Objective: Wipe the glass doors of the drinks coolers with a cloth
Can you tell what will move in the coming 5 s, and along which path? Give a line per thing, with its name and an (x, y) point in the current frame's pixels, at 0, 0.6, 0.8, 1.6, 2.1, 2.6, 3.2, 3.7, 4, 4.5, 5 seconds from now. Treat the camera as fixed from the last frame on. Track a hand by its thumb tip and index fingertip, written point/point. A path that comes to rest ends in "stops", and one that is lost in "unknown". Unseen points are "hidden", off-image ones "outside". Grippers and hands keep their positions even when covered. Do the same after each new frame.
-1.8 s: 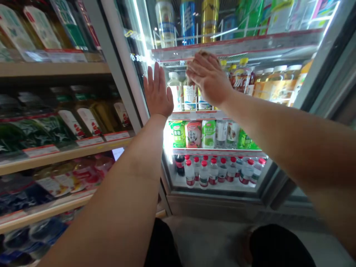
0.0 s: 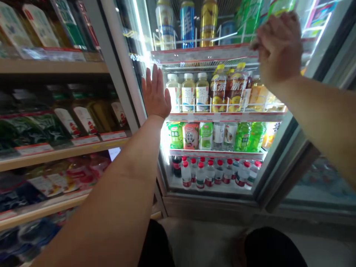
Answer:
beige wiping cloth: (276, 31) (296, 50) (308, 29) (242, 59) (223, 45) (202, 42) (192, 64) (197, 81) (217, 62) (223, 72) (239, 54)
right hand: (252, 51)/(247, 39) (275, 61)/(281, 39) (281, 50)/(288, 24) (225, 67)/(217, 59) (207, 58)/(200, 51) (188, 62)/(180, 53) (181, 76)/(170, 68) (190, 92)/(180, 87) (204, 77)/(193, 69) (213, 85)/(201, 78) (226, 77)/(215, 69)

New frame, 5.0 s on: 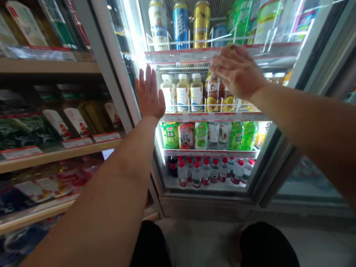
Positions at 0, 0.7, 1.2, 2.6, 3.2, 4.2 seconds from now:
beige wiping cloth: (229, 56) (245, 68) (257, 71) (267, 8) (216, 63) (201, 61)
right hand: (218, 79)/(207, 71) (230, 79)/(221, 67) (241, 85)/(232, 75) (247, 30)/(249, 10) (203, 70)/(195, 59) (189, 77)/(176, 69)

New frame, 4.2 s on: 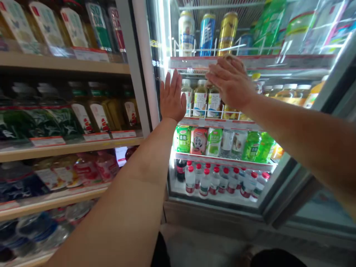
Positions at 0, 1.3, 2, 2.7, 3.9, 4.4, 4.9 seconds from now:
beige wiping cloth: (229, 67) (227, 71) (227, 47) (217, 83) hidden (187, 58) (212, 69)
right hand: (215, 82)/(202, 74) (210, 86)/(199, 80) (212, 62)/(209, 50) (219, 99)/(203, 84) (291, 86)/(304, 61) stops

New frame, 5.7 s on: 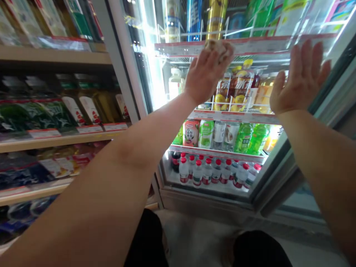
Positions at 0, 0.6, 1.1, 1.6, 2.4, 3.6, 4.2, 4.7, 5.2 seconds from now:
beige wiping cloth: (219, 52) (231, 84) (229, 62) (186, 66) (147, 90) (178, 88) (208, 59) (215, 65) (234, 102)
left hand: (219, 74)/(235, 63) (227, 93)/(235, 97) (224, 84)/(238, 82) (189, 85)/(200, 78) (154, 102)/(160, 92) (180, 97)/(189, 91) (207, 79)/(220, 65) (213, 77)/(228, 69) (229, 98)/(242, 98)
right hand: (275, 82)/(294, 47) (278, 77)/(295, 46) (277, 80)/(293, 47) (279, 78)/(295, 47) (276, 84)/(294, 47) (275, 78)/(293, 46) (287, 53)/(304, 21) (287, 58)/(303, 22) (290, 55)/(304, 22)

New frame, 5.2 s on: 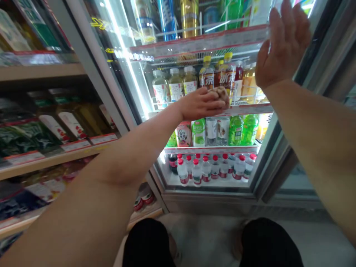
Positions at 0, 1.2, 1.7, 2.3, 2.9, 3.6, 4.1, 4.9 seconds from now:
beige wiping cloth: (219, 96) (223, 68) (235, 57) (240, 18) (208, 60) (190, 64) (174, 82) (178, 58)
left hand: (213, 93)/(226, 92) (218, 81)/(226, 66) (145, 92)/(131, 68) (147, 93)/(133, 72) stops
right hand: (264, 43)/(272, 9) (221, 90)/(214, 58) (232, 70)/(222, 57) (229, 46)/(229, 16) (200, 78)/(192, 54) (185, 82)/(172, 64) (172, 100)/(157, 83) (176, 82)/(160, 69)

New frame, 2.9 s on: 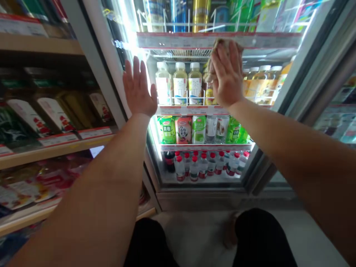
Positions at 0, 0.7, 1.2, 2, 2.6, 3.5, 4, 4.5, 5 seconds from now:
beige wiping cloth: (222, 58) (205, 60) (186, 76) (195, 52) (207, 22) (250, 45) (285, 43) (285, 54) (202, 96)
right hand: (212, 75)/(207, 49) (198, 77)/(186, 57) (181, 94)/(167, 75) (189, 76)/(173, 61) (201, 43)/(188, 22) (239, 67)/(231, 48) (267, 60)/(267, 41) (274, 67)/(276, 45) (191, 116)/(187, 92)

